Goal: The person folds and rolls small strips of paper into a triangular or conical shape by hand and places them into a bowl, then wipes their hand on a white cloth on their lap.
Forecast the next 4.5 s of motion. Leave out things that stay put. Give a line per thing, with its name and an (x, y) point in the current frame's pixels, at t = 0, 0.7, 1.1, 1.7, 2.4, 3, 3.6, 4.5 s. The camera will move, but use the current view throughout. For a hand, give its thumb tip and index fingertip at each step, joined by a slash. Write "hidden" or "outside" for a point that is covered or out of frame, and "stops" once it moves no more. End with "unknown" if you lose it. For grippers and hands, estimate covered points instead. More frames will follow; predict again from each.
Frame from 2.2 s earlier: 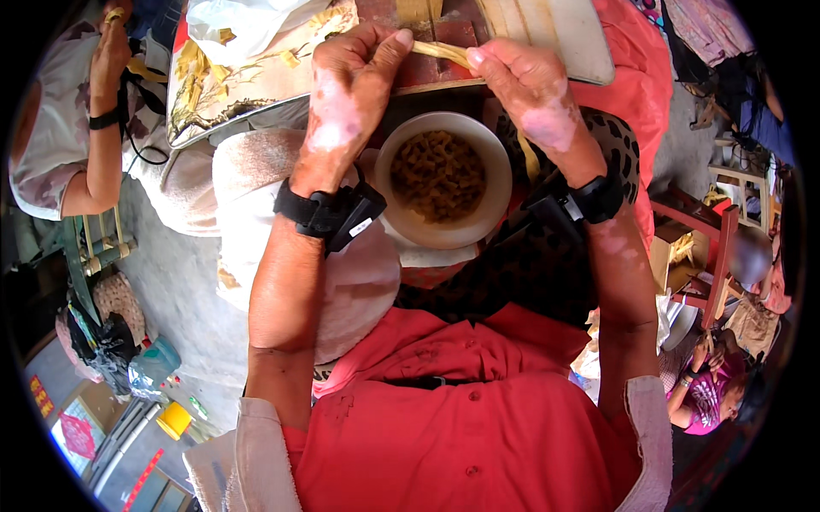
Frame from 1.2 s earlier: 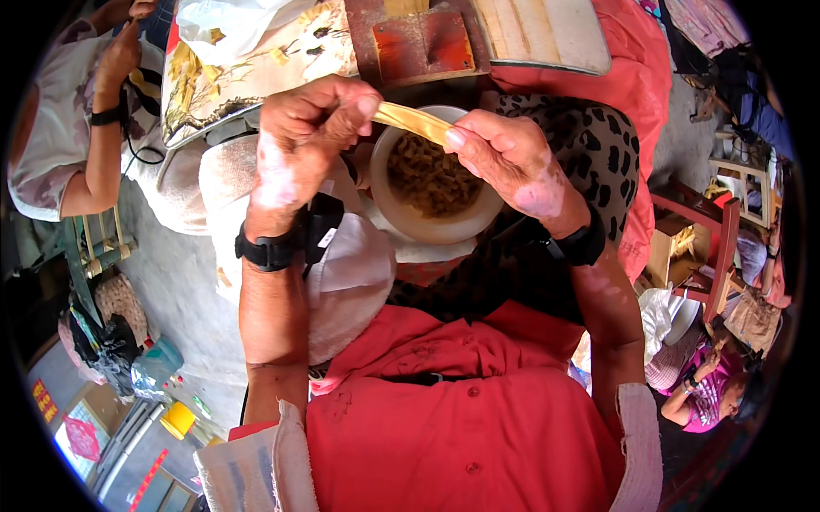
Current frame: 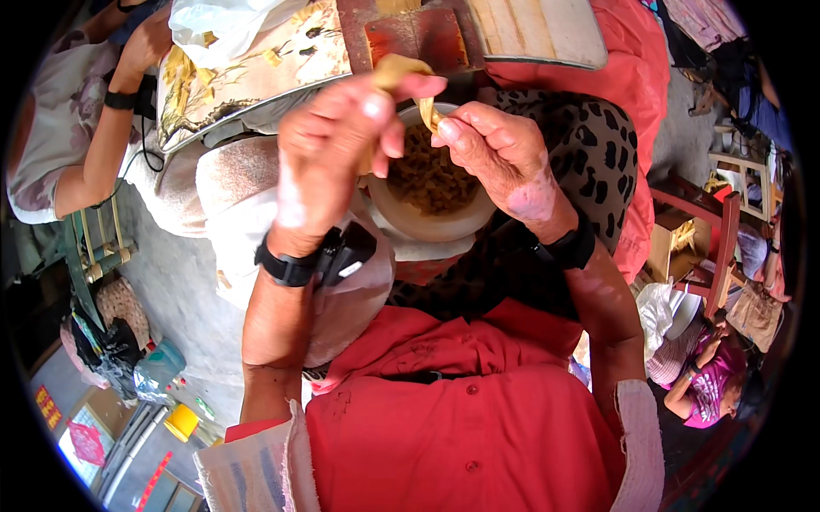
long pale yellow strip: (413, 79) (461, 92) (450, 106) (442, 118) (438, 155) (444, 120) (434, 163) (430, 157)
left hand: (379, 87)/(413, 77) (445, 143)/(446, 116) (421, 108)/(407, 79) (429, 126)/(438, 113) (431, 152)/(452, 151) (434, 125)/(451, 143) (411, 163)/(419, 178) (461, 179)/(460, 167)
right hand: (446, 135)/(441, 138) (467, 109)/(454, 134) (465, 122)/(453, 139) (445, 145)/(461, 153) (444, 145)/(450, 146) (463, 134)/(468, 131) (483, 174)/(485, 157) (481, 176)/(481, 165)

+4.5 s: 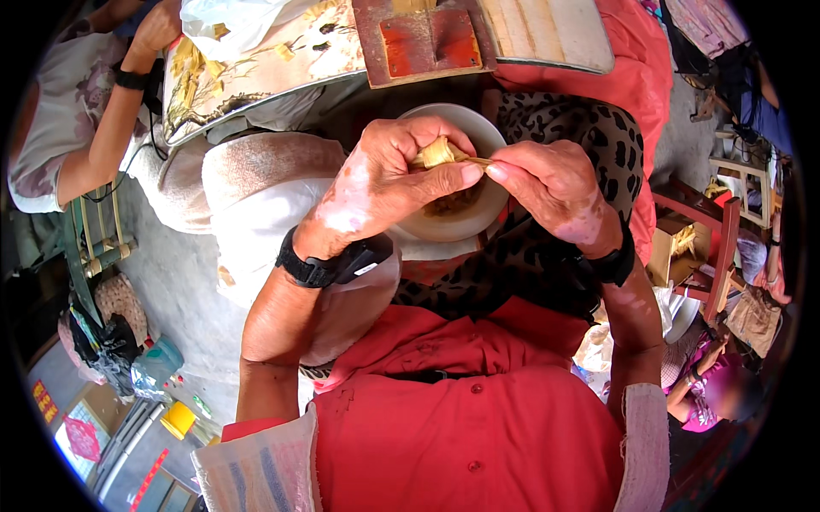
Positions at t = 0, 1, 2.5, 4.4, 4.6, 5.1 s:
long pale yellow strip: (443, 155) (432, 30) (421, 128) (461, 102) (474, 109) (461, 121)
left hand: (474, 177)/(472, 165) (384, 19)/(391, 21) (387, 104)/(391, 113) (464, 150)/(474, 124) (455, 134)/(450, 113) (424, 105)/(425, 97)
right hand: (493, 174)/(493, 163) (470, 41)/(477, 49) (453, 140)/(456, 144) (470, 117)/(462, 152) (486, 105)/(458, 121) (471, 126)/(450, 131)

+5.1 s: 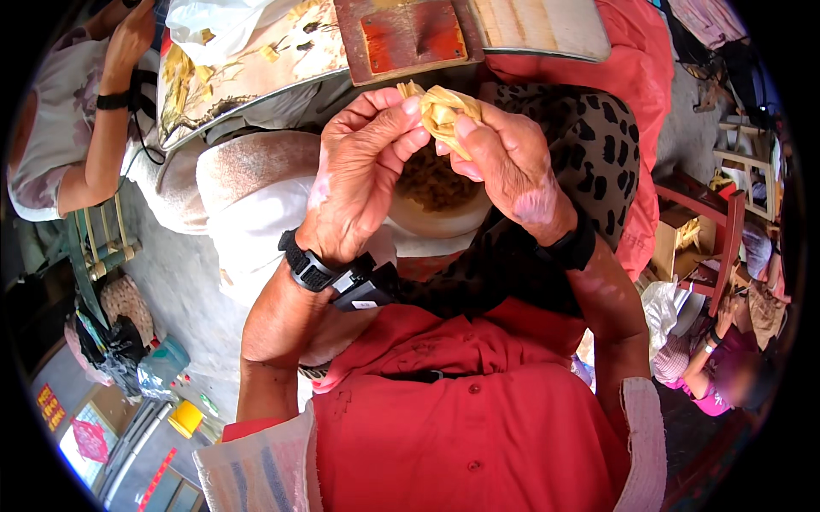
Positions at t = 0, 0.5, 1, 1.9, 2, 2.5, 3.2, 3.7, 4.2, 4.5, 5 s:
long pale yellow strip: (445, 115) (443, 118) (434, 127) (440, 127) (441, 124) (435, 149) (425, 155) (423, 153) (414, 40) (417, 20) (452, 71)
left hand: (405, 101)/(407, 93) (422, 114)/(427, 103) (421, 130)/(429, 111) (426, 129)/(430, 118) (423, 126)/(433, 139) (403, 144)/(412, 166) (429, 180)/(450, 146) (379, 132)/(387, 139) (362, 26)/(369, 43) (360, 14)/(368, 20) (398, 55)/(397, 82)
right hand: (454, 120)/(434, 126) (446, 131)/(435, 145) (439, 138)/(429, 147) (451, 144)/(455, 141) (462, 137)/(457, 134) (457, 167)/(460, 141) (457, 167)/(462, 157) (455, 168)/(462, 158) (461, 49)/(478, 61) (458, 28)/(468, 41) (477, 80)/(479, 97)

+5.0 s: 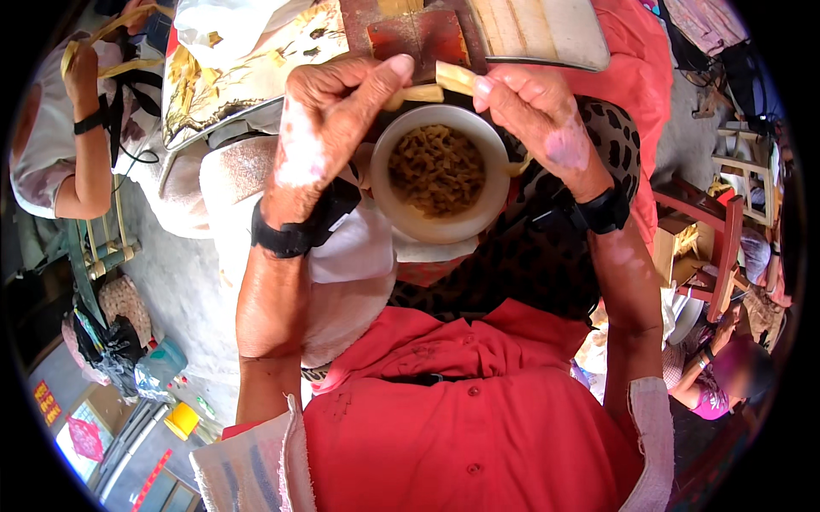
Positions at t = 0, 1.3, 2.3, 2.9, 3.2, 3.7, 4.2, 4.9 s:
long pale yellow strip: (457, 79) (433, 142) (457, 110) (468, 99) (459, 104) (448, 110) (441, 116) (447, 110)
left hand: (406, 64)/(404, 89) (411, 139)/(395, 146) (450, 129)/(461, 108) (437, 107)/(430, 87) (434, 92)/(425, 60) (442, 111)/(448, 99) (425, 106)/(443, 95) (436, 116)/(454, 137)
right hand: (482, 89)/(483, 105) (452, 145)/(455, 161) (456, 112)/(450, 139) (489, 81)/(467, 115) (469, 99)/(447, 119) (449, 123)/(462, 140) (449, 118)/(459, 143) (461, 124)/(470, 132)

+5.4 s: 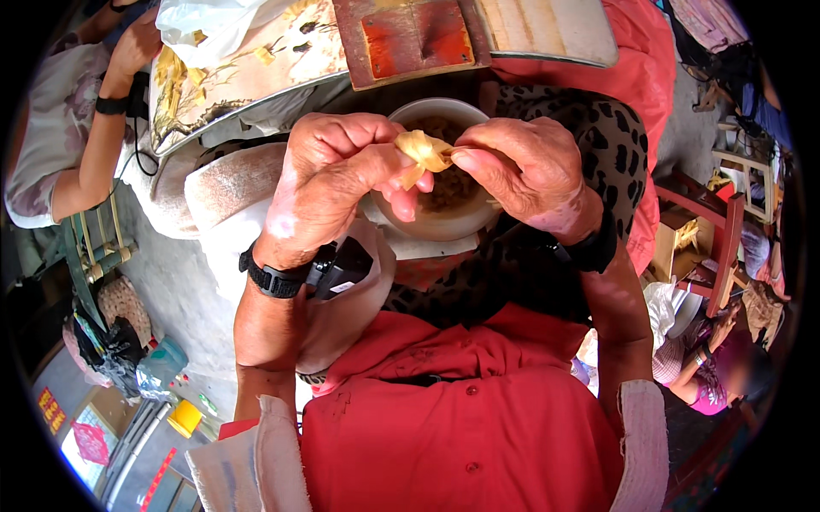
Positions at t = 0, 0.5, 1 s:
left hand: (402, 149)/(422, 156) (399, 147)/(411, 167) (386, 130)/(408, 160)
right hand: (457, 166)/(466, 140) (481, 140)/(481, 131) (489, 134)/(487, 136)

